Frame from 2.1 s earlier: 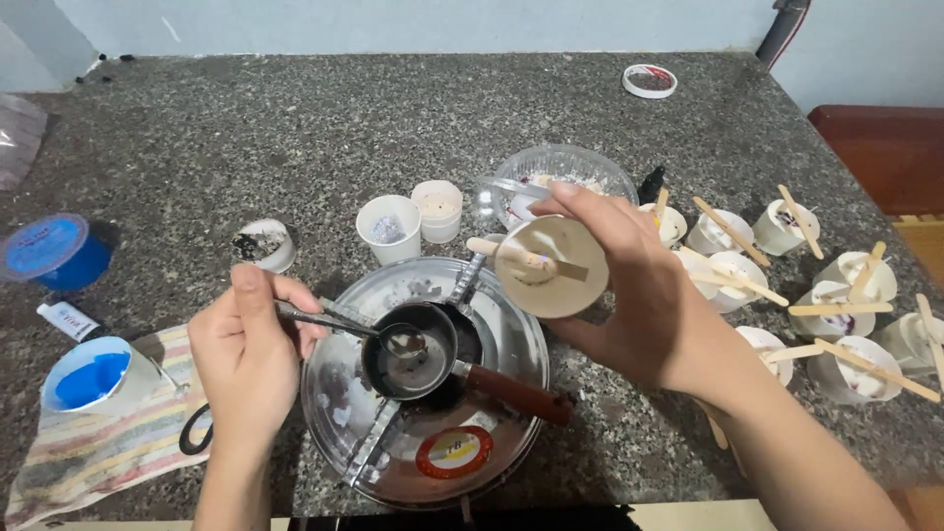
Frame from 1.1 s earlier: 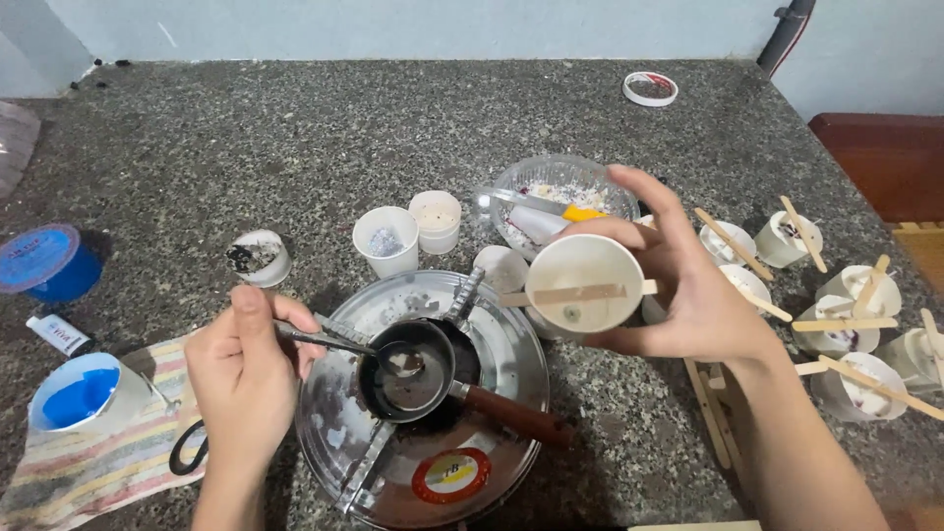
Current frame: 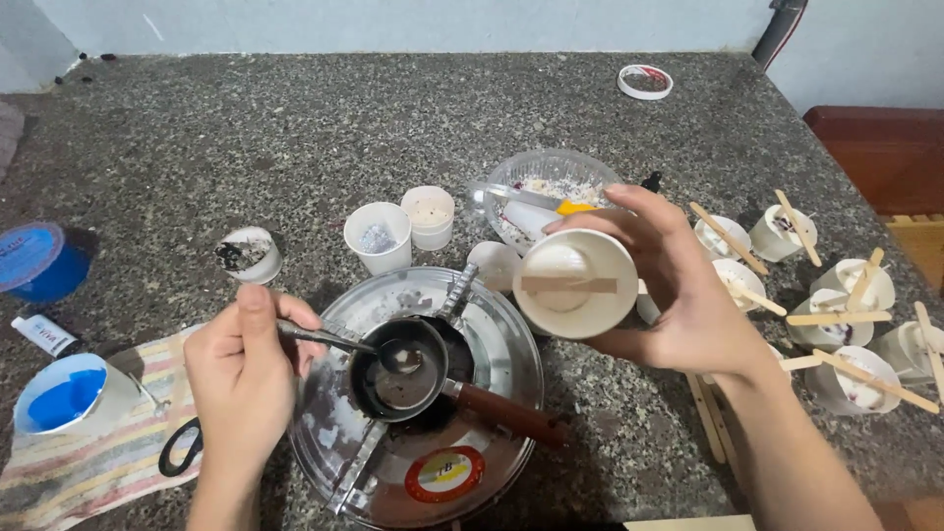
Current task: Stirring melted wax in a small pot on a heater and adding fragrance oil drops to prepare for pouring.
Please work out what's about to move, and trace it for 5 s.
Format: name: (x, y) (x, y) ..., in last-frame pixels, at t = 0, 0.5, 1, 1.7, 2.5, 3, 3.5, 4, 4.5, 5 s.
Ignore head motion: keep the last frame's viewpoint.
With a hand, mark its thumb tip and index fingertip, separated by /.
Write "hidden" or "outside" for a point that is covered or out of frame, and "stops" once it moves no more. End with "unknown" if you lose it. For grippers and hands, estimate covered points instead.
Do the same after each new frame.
white paper cup with wooden wick stick: (575, 283) (546, 278) (535, 282) (536, 280) (558, 299) (552, 293) (549, 294) (547, 292) (622, 286) (681, 356)
metal spoon: (354, 345) (352, 345) (355, 343) (291, 329) stops
left hand: (253, 286)/(317, 319) (260, 279)/(317, 317) (296, 279)/(326, 310) (294, 267)/(286, 265) (508, 235)/(502, 308) (545, 275)/(528, 304) (539, 275)/(527, 290) (549, 301)/(525, 276) (311, 264)/(300, 245) (155, 284)/(190, 282)
right hand: (579, 345)/(608, 192) (525, 333)/(589, 235) (513, 342)/(580, 232) (517, 336)/(578, 225) (526, 350)/(587, 240) (523, 352)/(587, 239) (521, 350)/(586, 238) (524, 348)/(586, 239) (584, 344)/(682, 234) (621, 400)/(785, 338)

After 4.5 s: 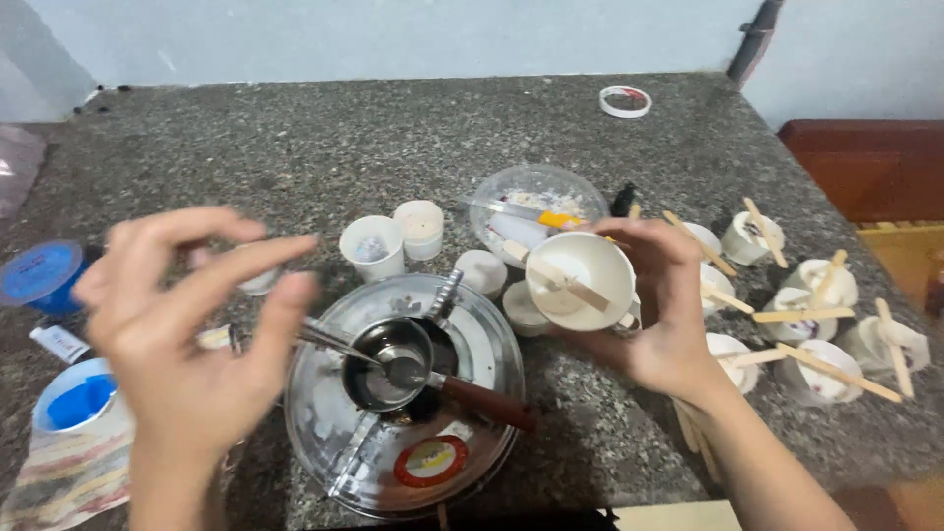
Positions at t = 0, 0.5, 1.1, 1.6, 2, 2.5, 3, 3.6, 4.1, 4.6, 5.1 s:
white paper cup with wooden wick stick: (580, 282) (628, 341) (584, 304) (486, 276) (499, 281) (496, 284) (493, 287) (472, 307) (443, 329) (450, 326) (454, 311)
metal spoon: (356, 351) (356, 351) (356, 351) (350, 351) (355, 353) (351, 347) (358, 351) (337, 338) (336, 328) (379, 321) (411, 304)
left hand: (304, 265)/(295, 249) (171, 283)/(200, 283) (292, 334)/(300, 308) (298, 323)/(312, 303) (314, 322)/(339, 313) (307, 306)/(305, 377) (298, 294)/(333, 330) (262, 279)/(299, 315) (240, 265)/(288, 303) (293, 250)/(340, 298) (354, 226)/(399, 278)
right hand: (552, 336)/(626, 233) (581, 383)/(703, 316) (559, 349)/(657, 239) (480, 329)/(533, 195) (496, 329)/(544, 203) (494, 333)/(539, 210) (492, 335)/(534, 212) (478, 360)/(514, 239) (448, 378)/(478, 260) (447, 381)/(490, 258) (451, 362)/(498, 241)

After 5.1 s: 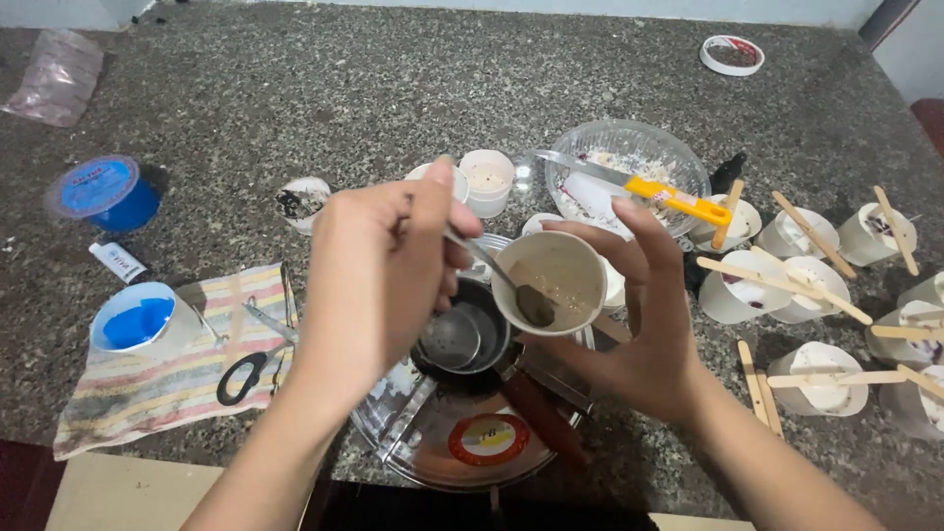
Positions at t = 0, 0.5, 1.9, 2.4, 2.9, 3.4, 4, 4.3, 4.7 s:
white paper cup with wooden wick stick: (549, 285) (622, 287) (693, 367) stops
metal spoon: (497, 270) hidden (404, 324) (400, 324) (387, 331) (388, 327) stops
left hand: (443, 170)/(482, 237) (665, 257)/(613, 272) (320, 274)/(373, 315) (329, 284)/(373, 325) (327, 301)/(368, 330) (312, 293)/(361, 325) (302, 291)/(353, 321) (302, 293)/(355, 322) (294, 283)/(351, 317)
right hand: (529, 339)/(618, 207) (563, 332)/(680, 231) (684, 419)/(779, 278) (577, 444)/(573, 396) (566, 434)/(568, 378) (581, 399)/(574, 356) (568, 422)/(571, 373) (572, 417)/(570, 380) (598, 424)/(608, 349)

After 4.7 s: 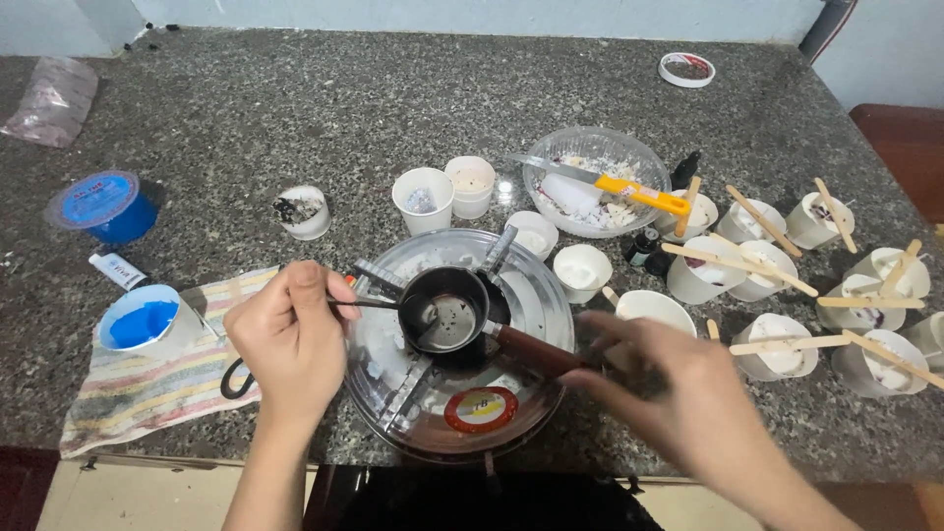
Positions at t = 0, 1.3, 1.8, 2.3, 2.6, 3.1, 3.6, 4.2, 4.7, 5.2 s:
white paper cup with wooden wick stick: (653, 320) (688, 298) (691, 290) (698, 329) (675, 370) (650, 363) (723, 230) (681, 275) (787, 395) (796, 397)
metal spoon: (379, 304) (378, 306) (376, 307) (374, 306) (378, 307) (385, 309) (391, 310) (396, 313) stops
left hand: (302, 263)/(351, 298) (296, 260)/(346, 297) (294, 259)/(343, 297) (301, 261)/(345, 296) (308, 263)/(350, 301) (333, 265)/(367, 303) (332, 268)/(370, 303) (344, 273)/(377, 303) (332, 263)/(369, 299) (333, 263)/(369, 301)
right hand: (577, 386)/(583, 320) (654, 353)/(766, 240) (690, 355)/(700, 195) (696, 405)/(727, 219) (676, 441)/(697, 265) (642, 412)/(649, 265) (668, 292)/(890, 158) (676, 333)/(809, 135) (824, 391)/(754, 306) (838, 383)/(713, 216)

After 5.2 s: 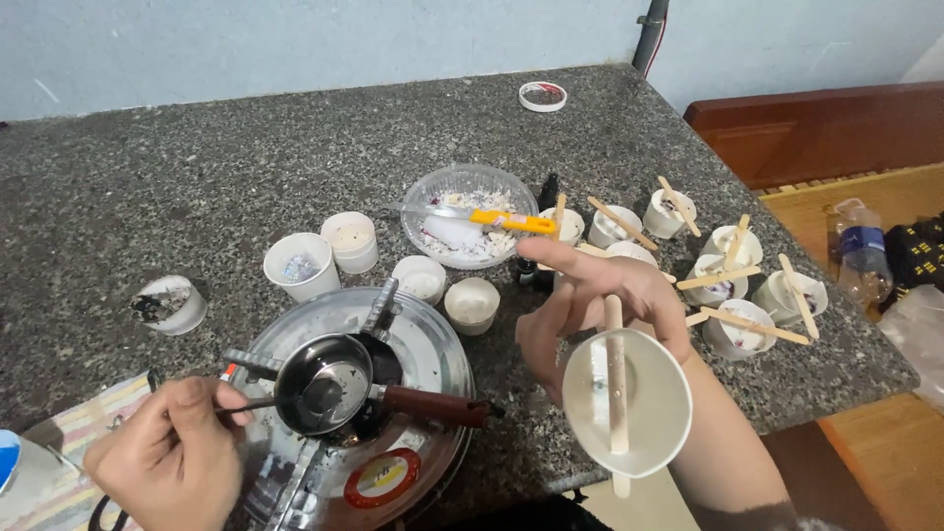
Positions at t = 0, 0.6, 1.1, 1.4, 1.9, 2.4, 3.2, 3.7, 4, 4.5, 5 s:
white paper cup with wooden wick stick: (625, 401) (551, 386) (514, 307) (525, 293) (540, 259) (550, 296) (539, 345) (535, 352) stops
right hand: (666, 374)/(529, 251) (600, 386)/(503, 252) (527, 370)/(577, 221) (507, 349)/(602, 217) (513, 299)/(593, 188) (539, 338)/(566, 235) (529, 394)/(535, 275) (509, 338)/(491, 324) (513, 326)/(494, 325) (540, 417)/(497, 321) (538, 407)/(514, 321)

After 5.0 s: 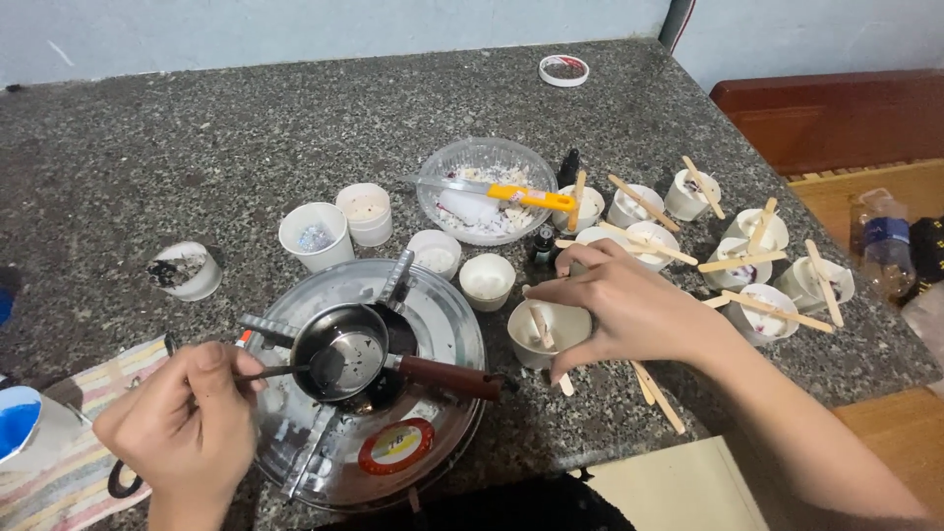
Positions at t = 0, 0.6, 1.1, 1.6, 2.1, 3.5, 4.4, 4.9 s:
metal spoon: (288, 370) (278, 370) (268, 363) (257, 356) (266, 350) (193, 399) stops
black dropper bottle: (568, 168) (568, 168) (568, 168) (568, 168) (569, 172) (443, 299) (429, 335) (460, 369)
left hand: (205, 343)/(254, 359) (197, 340)/(254, 358) (176, 327)/(243, 351) (145, 317)/(229, 340) (179, 303)/(246, 335) (482, 337)/(438, 284) (462, 363)/(427, 347) (487, 410)/(459, 427)
right hand: (553, 387)/(531, 300) (533, 375)/(507, 322) (563, 185)/(554, 172) (559, 160)/(561, 140) (567, 158)/(567, 148) (446, 254)/(434, 246) (399, 317)/(482, 321) (390, 358)/(484, 372)

